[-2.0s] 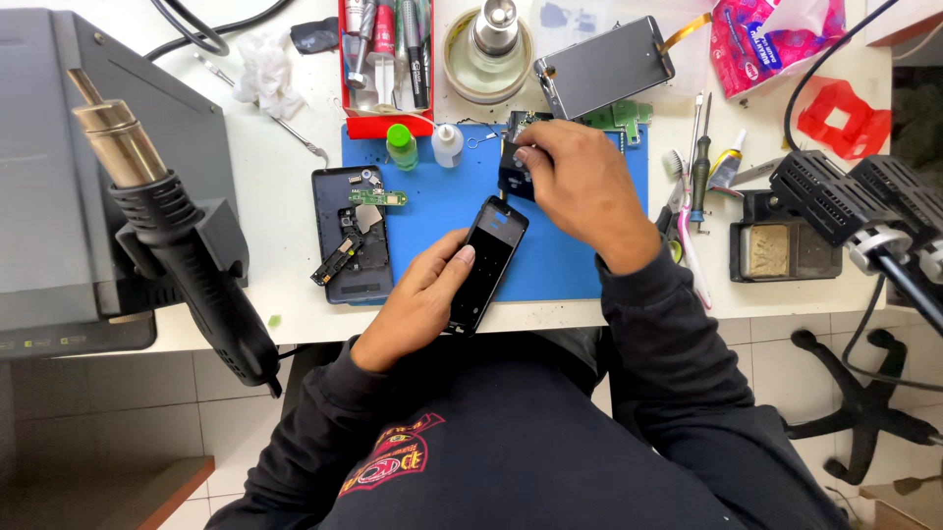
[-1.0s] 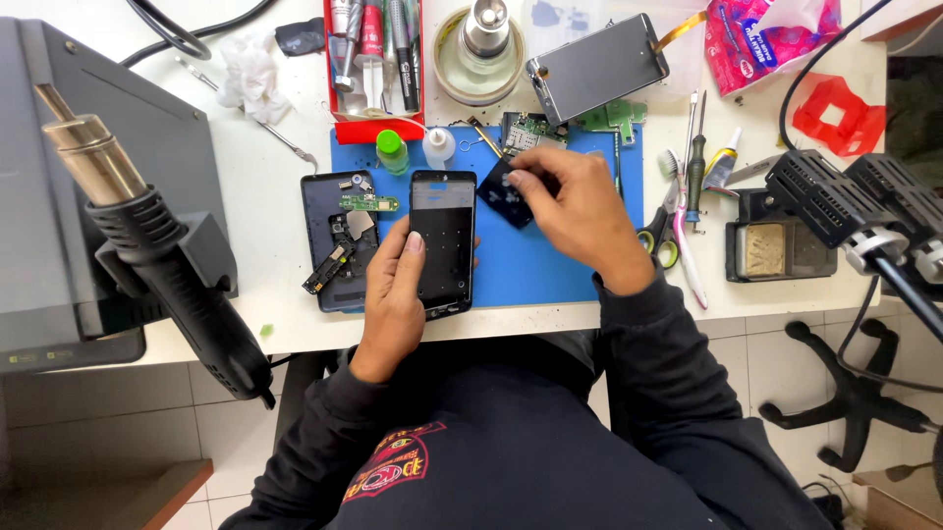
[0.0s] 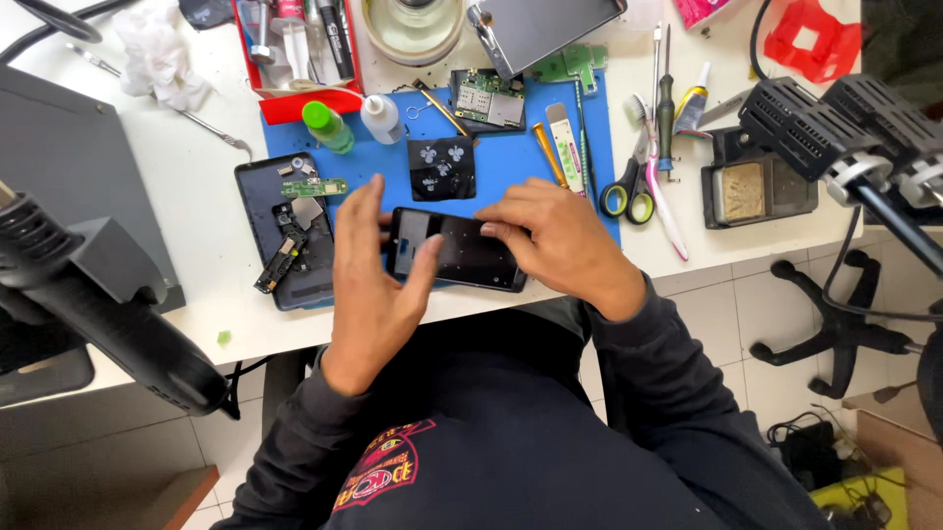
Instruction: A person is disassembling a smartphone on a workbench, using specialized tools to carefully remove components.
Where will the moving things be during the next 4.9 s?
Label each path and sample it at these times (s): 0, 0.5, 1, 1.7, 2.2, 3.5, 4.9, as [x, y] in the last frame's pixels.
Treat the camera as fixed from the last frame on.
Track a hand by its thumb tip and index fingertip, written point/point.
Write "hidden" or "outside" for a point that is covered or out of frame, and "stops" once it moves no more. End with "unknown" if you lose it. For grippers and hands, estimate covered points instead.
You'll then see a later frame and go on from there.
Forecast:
green metal tweezers: [584, 140] [584, 140] [617, 156] [585, 218] [585, 263] [567, 261] [548, 279]
left hand: [428, 238]/[371, 174] [487, 287]/[431, 212] [490, 281]/[430, 214] [490, 276]/[432, 218] [496, 269]/[429, 217] [496, 265]/[430, 215] [505, 266]/[456, 205]
right hand: [485, 217]/[475, 219] [567, 148]/[598, 142] [615, 153]/[616, 156] [573, 219]/[593, 201] [536, 241]/[542, 234] [530, 234]/[545, 228] [517, 244]/[524, 243]

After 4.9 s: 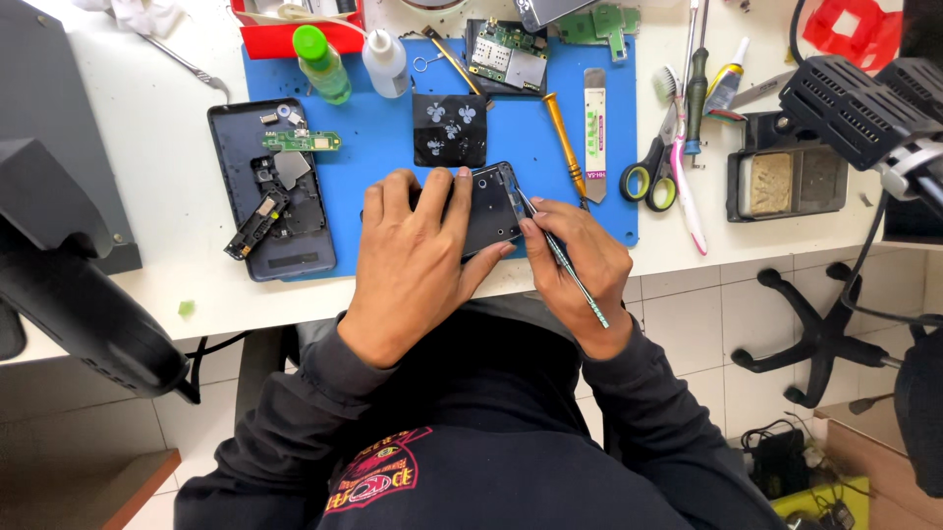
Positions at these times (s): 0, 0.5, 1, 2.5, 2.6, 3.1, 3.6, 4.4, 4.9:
green metal tweezers: [564, 261] [566, 263] [556, 251] [560, 257] [552, 245] [558, 242] [562, 239] [559, 231] [534, 239]
right hand: [527, 222]/[535, 221] [529, 221]/[537, 222] [523, 211]/[527, 211] [525, 212]/[529, 214] [521, 207]/[525, 207] [519, 197]/[521, 197] [522, 196]/[524, 193] [516, 192]/[517, 189] [495, 199]/[497, 201]

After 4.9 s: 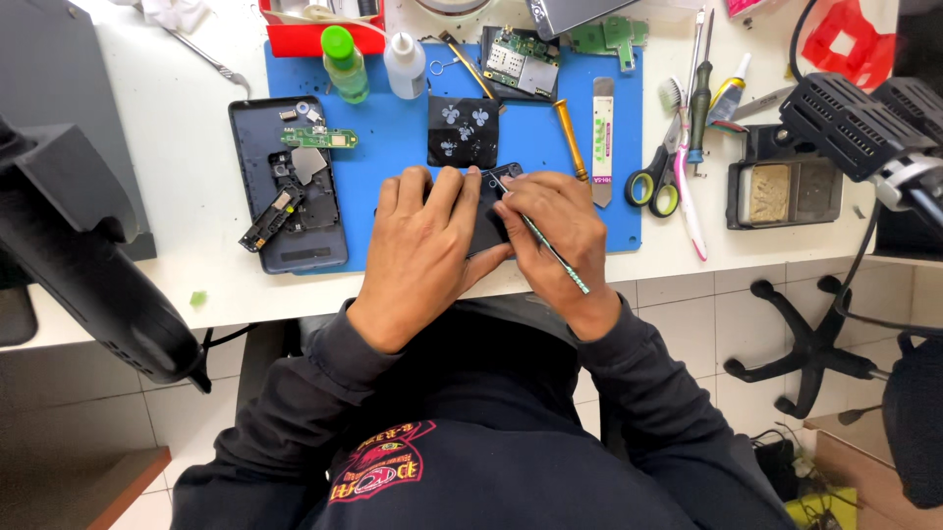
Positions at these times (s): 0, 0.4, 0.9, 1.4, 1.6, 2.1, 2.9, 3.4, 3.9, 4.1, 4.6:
black smartphone frame: [482, 218] [483, 219] [433, 201] stops
green metal tweezers: [542, 238] [556, 229] [594, 231] [584, 243] [583, 240] [573, 249] [578, 239] [578, 233] [585, 231] [588, 231] [592, 224]
gold precision screwdriver: [572, 141] [572, 141] [572, 141] [572, 141] [572, 141] [572, 141] [572, 141] [563, 147] [549, 146] stops
left hand: [515, 249]/[469, 171] [510, 255]/[474, 171] [471, 251]/[478, 218] [458, 239]/[477, 217] [462, 240]/[477, 216] [455, 239]/[476, 215] [463, 242]/[478, 217] [465, 243]/[477, 218] [461, 248]/[471, 213] stops
right hand: [506, 199]/[507, 201] [511, 200]/[515, 200] [543, 215]/[545, 202] [536, 220]/[538, 214] [534, 217]/[538, 213] [532, 225]/[535, 213] [529, 220]/[527, 212] [526, 218]/[523, 211] [530, 215]/[527, 209] [536, 216]/[534, 210] [540, 210]/[535, 202]

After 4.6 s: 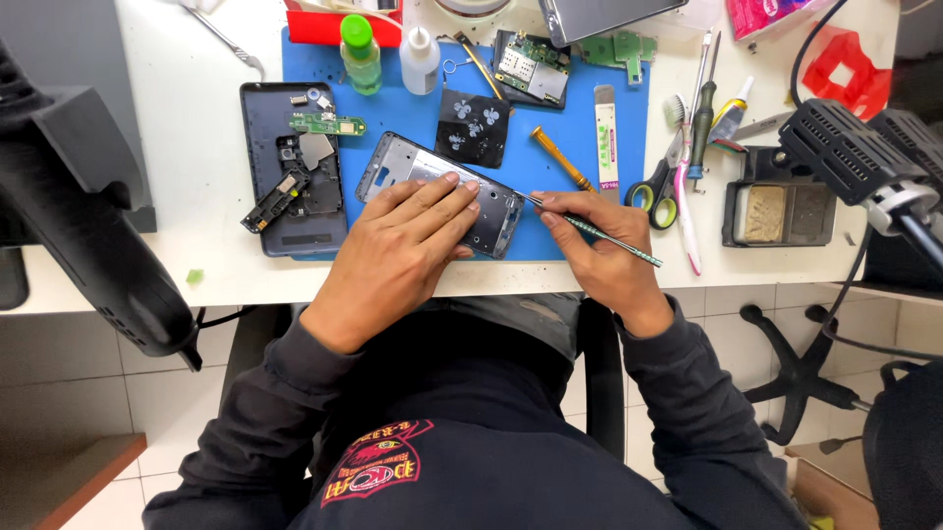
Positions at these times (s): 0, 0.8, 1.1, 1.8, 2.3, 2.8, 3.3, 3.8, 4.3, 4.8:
green metal tweezers: [595, 231] [605, 219] [604, 217] [593, 222] [590, 213] [580, 201] [551, 182] [592, 208] [556, 184] [550, 200]
left hand: [470, 241]/[478, 207] [489, 227]/[487, 198] [485, 227]/[486, 198] [488, 225]/[486, 200] [486, 226]/[484, 203] [485, 230]/[484, 203] [482, 234]/[480, 206] [483, 233]/[481, 205] [477, 236]/[476, 206] [478, 241]/[477, 210]
right hand: [545, 214]/[541, 205] [554, 205]/[549, 195] [557, 203]/[555, 198] [539, 205]/[538, 197] [532, 200]/[533, 191] [522, 188]/[519, 179] [490, 174]/[485, 164] [534, 196]/[530, 186] [495, 177]/[490, 167] [495, 191]/[493, 179]

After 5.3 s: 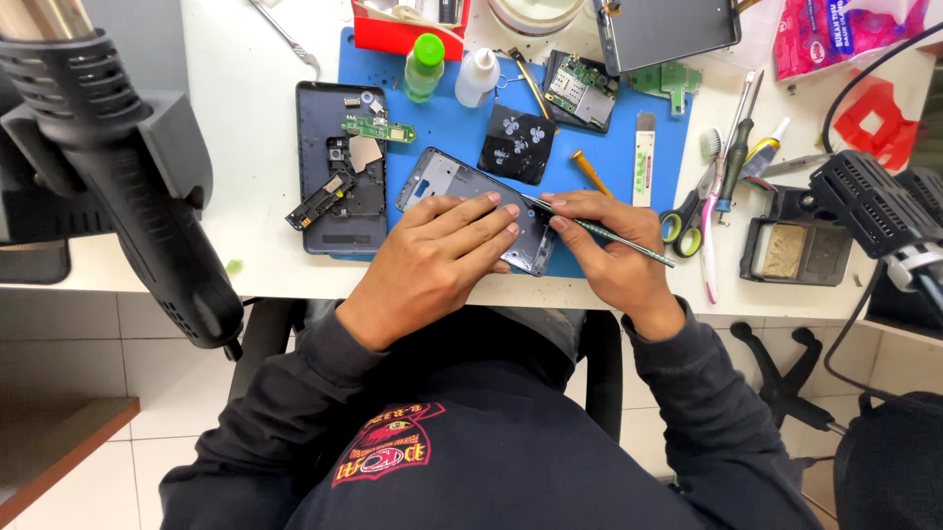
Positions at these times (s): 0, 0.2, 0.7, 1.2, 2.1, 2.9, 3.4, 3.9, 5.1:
green metal tweezers: [604, 233] [576, 212] [569, 195] [591, 216] [576, 230] [593, 212] [575, 221] [568, 224] [558, 230]
left hand: [515, 262]/[518, 230] [514, 261]/[518, 231] [510, 263]/[514, 233] [511, 267]/[515, 234] [509, 210]/[503, 171] [503, 191]/[506, 202] [545, 256]/[543, 222] [556, 258]/[546, 220] [540, 260]/[541, 216]
right hand: [551, 218]/[551, 208] [524, 201]/[522, 189] [513, 188]/[509, 175] [553, 205]/[542, 186] [621, 244]/[567, 210] [598, 223]/[589, 213] [585, 232]/[583, 226] [578, 239]/[578, 233] [559, 247]/[559, 257]

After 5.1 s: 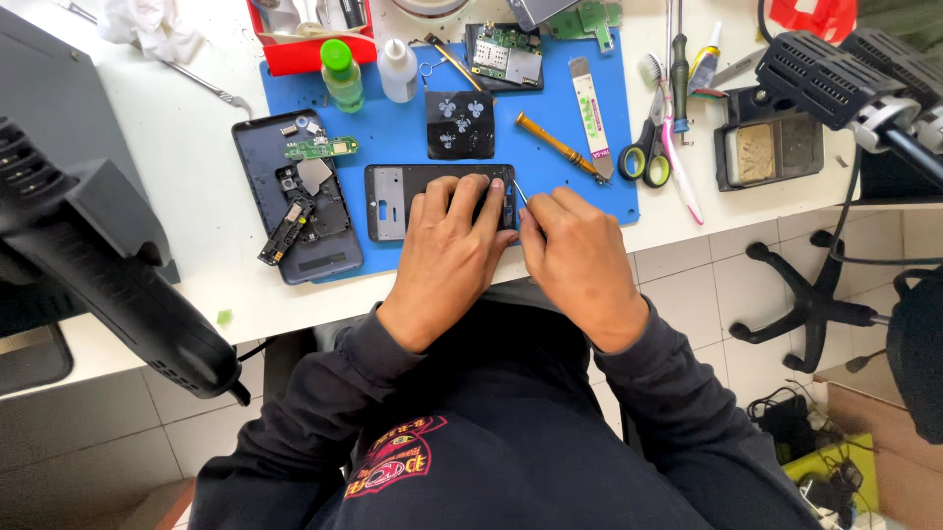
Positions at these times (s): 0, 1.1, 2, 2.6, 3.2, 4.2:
green metal tweezers: [522, 194] [519, 183] [528, 176] [524, 181] [528, 186] [519, 166]
right hand: [527, 210]/[530, 220] [526, 205]/[532, 214] [541, 188]/[539, 185] [536, 196]/[539, 192] [536, 203]/[540, 198] [535, 168]/[534, 171]

